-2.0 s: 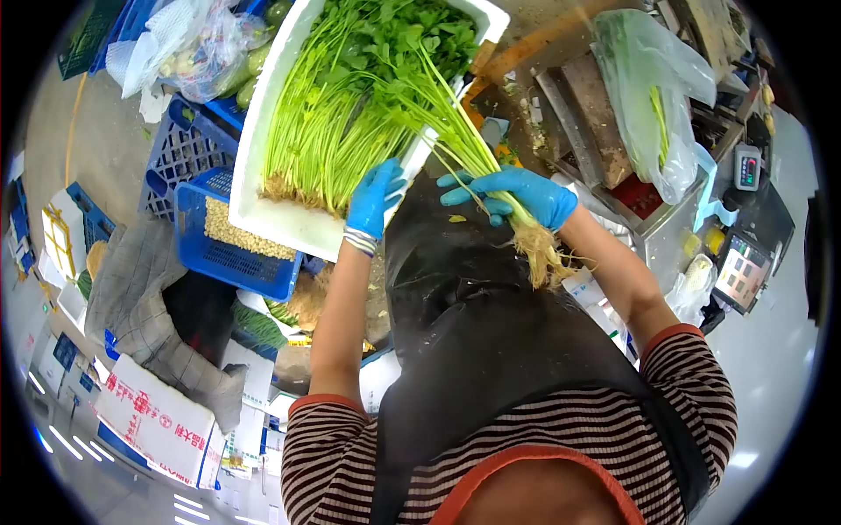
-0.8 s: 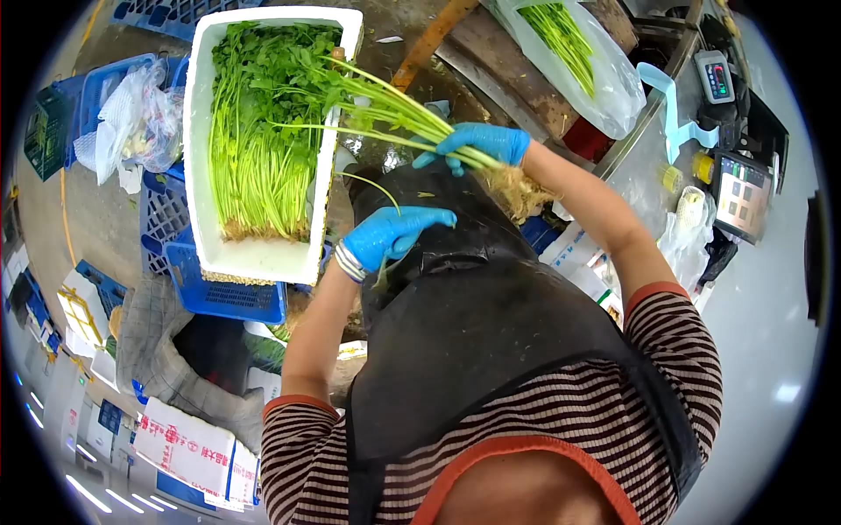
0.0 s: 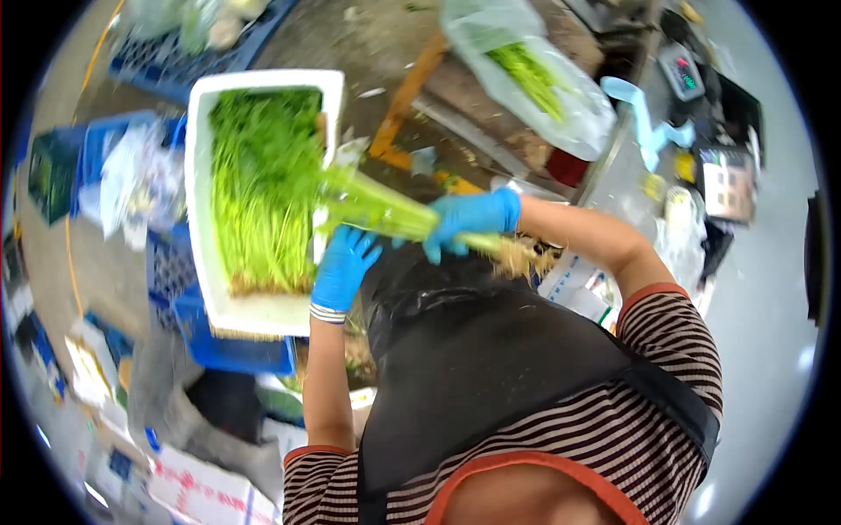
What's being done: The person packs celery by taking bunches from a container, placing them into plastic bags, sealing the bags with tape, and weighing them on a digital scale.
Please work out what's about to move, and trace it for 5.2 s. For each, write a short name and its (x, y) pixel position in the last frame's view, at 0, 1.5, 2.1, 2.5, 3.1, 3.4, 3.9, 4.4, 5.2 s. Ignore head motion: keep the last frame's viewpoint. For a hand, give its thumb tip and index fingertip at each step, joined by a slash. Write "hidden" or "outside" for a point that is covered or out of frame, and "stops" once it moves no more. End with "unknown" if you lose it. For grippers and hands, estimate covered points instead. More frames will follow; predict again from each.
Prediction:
celery bunch with roots: (388, 213) (556, 57) (543, 57) hidden hidden hidden hidden hidden hidden
clear plastic bag: (532, 76) (539, 65) (525, 61) stops
single celery plant: hidden hidden hidden hidden (277, 236) (224, 292) (233, 296) (230, 270) (241, 216)
thin celery sprig: hidden hidden hidden hidden hidden hidden hidden (286, 230) (240, 337)
left hand: (340, 238)/(352, 214) (555, 49)/(549, 17) (406, 128)/(401, 107) (273, 303)/(273, 297) (288, 272)/(284, 276) (251, 307)/(269, 298) (274, 321)/(299, 313) (277, 257)/(278, 257) (238, 344)/(250, 323)
right hand: (438, 250)/(416, 247) (519, 56)/(518, 35) (499, 51)/(501, 38) (437, 192)/(430, 162) (373, 253)/(363, 238) (342, 262)/(337, 250) (252, 279)/(255, 286) (257, 273)/(266, 280) (252, 230)/(260, 205)

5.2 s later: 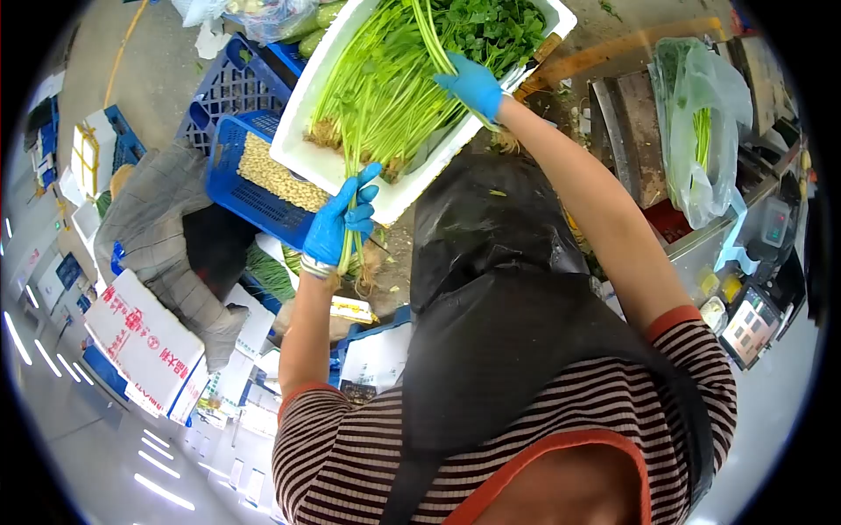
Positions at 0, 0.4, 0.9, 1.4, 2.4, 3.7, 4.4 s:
clear plastic bag: (696, 125) (696, 125) (696, 125) (696, 125) (696, 125) (696, 125) (731, 142)
single celery plant: (440, 55) (516, 70) hidden hidden hidden hidden hidden
thin celery sprig: (352, 177) (401, 138) (660, 184) (719, 264) (738, 278) hidden hidden
left hand: (347, 184)/(374, 169) (441, 150)/(453, 138) (661, 210)/(665, 200) (724, 257)/(720, 251) (733, 275)/(734, 263) (768, 208)/(769, 196) (775, 111)/(772, 112)
right hand: (432, 78)/(446, 62) (522, 163)/(516, 167) (647, 306)/(627, 327) (707, 312)/(698, 305) (742, 325)/(743, 314) (741, 216)/(741, 202) (758, 195)/(773, 195)

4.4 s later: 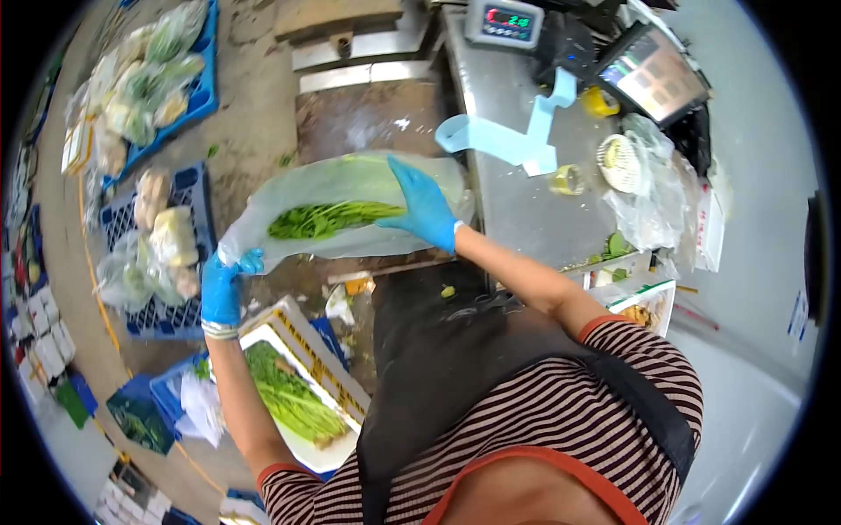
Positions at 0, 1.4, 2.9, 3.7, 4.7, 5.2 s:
clear plastic bag: (344, 207) (334, 244) (380, 228) (389, 209) (389, 209) (349, 246)
printed sticker label: hidden hidden (565, 84) (565, 84) (383, 158) hidden
left hand: (240, 255)/(248, 247) (337, 246)/(352, 216) (348, 236)/(335, 241) (567, 98)/(551, 91) (421, 197)/(394, 152) (390, 278)/(372, 269)
right hand: (387, 207)/(388, 162) (366, 267)/(359, 248) (384, 169)/(377, 162) (606, 116)/(601, 104) (550, 106)/(543, 102) (361, 197)/(353, 189)

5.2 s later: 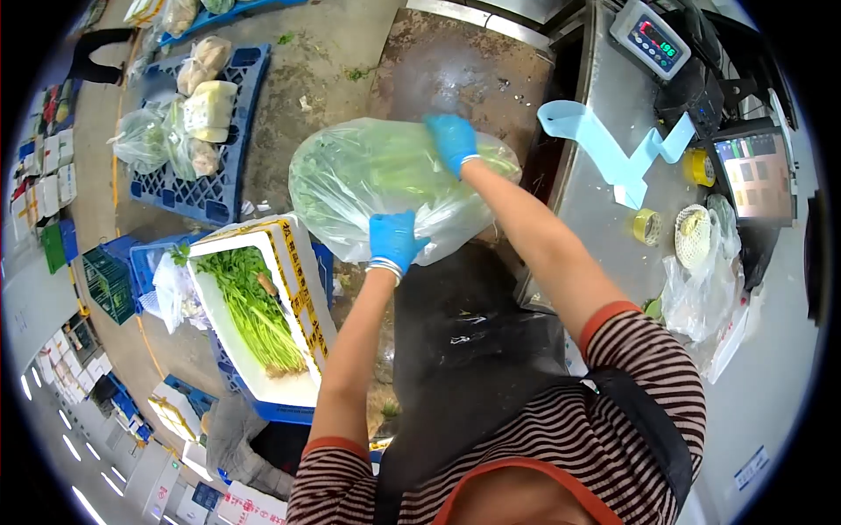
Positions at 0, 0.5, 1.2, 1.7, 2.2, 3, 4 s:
clear plastic bag: (394, 184) (383, 193) (319, 201) (168, 146) (171, 151) (171, 151) hidden
left hand: (427, 239)/(411, 220) (413, 254)/(404, 236) (164, 199)/(164, 179) (118, 151)/(117, 144) (252, 177)/(257, 167) (496, 318)/(497, 306) (288, 345)/(296, 346)
right hand: (433, 136)/(426, 123) (416, 173)/(422, 135) (450, 156)/(454, 137) (395, 272)/(408, 261) (415, 325)/(422, 309) (535, 334)/(530, 333) (378, 361)/(388, 348)

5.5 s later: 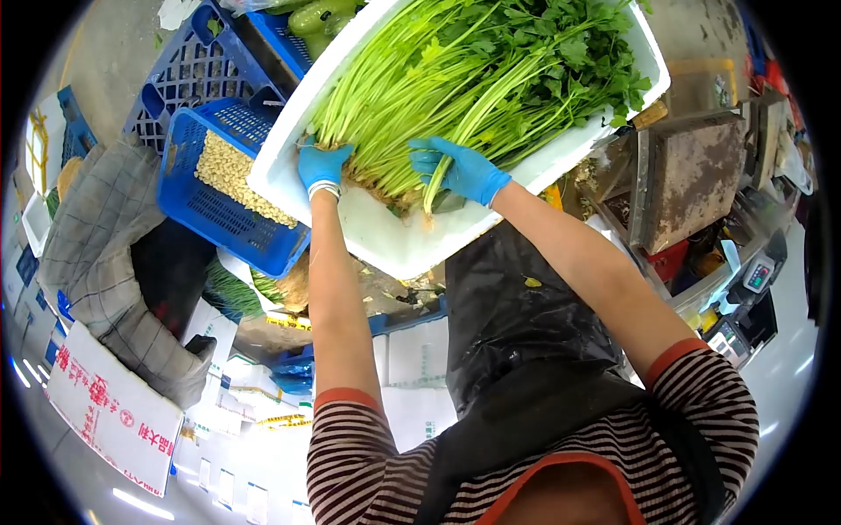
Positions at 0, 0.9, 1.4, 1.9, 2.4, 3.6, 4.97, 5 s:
large celery bunch: (427, 105) (437, 87) (470, 108) (485, 110) (644, 193) (698, 190) (726, 202) (727, 202)
left hand: (356, 147)/(324, 135) (436, 195)/(412, 174) (406, 140)/(398, 143) (512, 202)/(474, 162) (462, 94)/(426, 45) (674, 264)/(659, 237) (703, 200)/(706, 179) (703, 201)/(705, 176)
right hand: (433, 139)/(411, 145) (414, 137)/(415, 125) (459, 145)/(443, 132) (479, 144)/(459, 138) (687, 305)/(628, 272) (670, 299)/(663, 251) (706, 248)/(703, 246) (707, 250)/(705, 247)

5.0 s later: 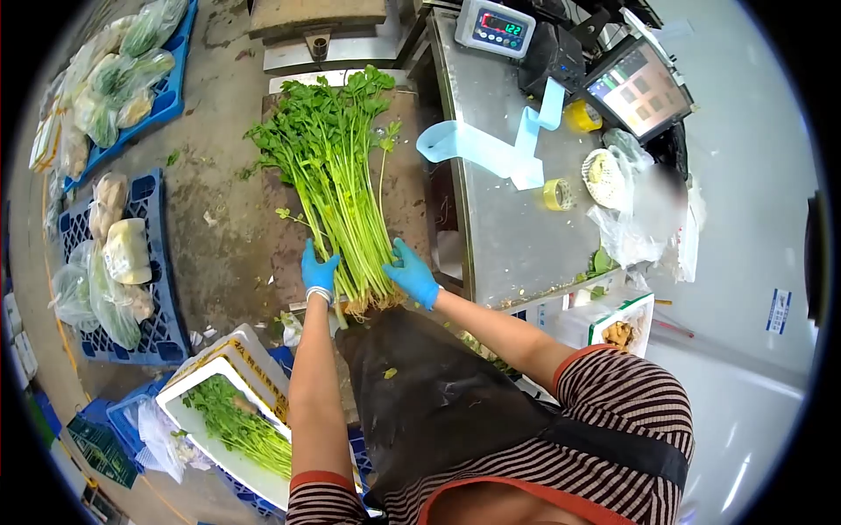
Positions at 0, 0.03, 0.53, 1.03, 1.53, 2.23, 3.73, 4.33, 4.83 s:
small handful of celery: hidden hidden hidden (362, 219) (363, 235) (377, 242) (248, 440) hidden hidden
left hand: (333, 255)/(312, 241) (333, 256)/(309, 243) (294, 353)/(286, 341) (273, 433)/(268, 426) (292, 395)/(290, 385) (365, 289)/(386, 261) (270, 454)/(262, 457) (460, 336)/(439, 323) (485, 341)/(472, 330)
right hand: (383, 268)/(399, 240) (383, 270)/(398, 241) (366, 338)/(365, 320) (369, 273)/(383, 266) (373, 257)/(371, 259) (419, 341)/(400, 325) (420, 346)/(415, 321) (637, 117)/(634, 124) (648, 112)/(640, 115)

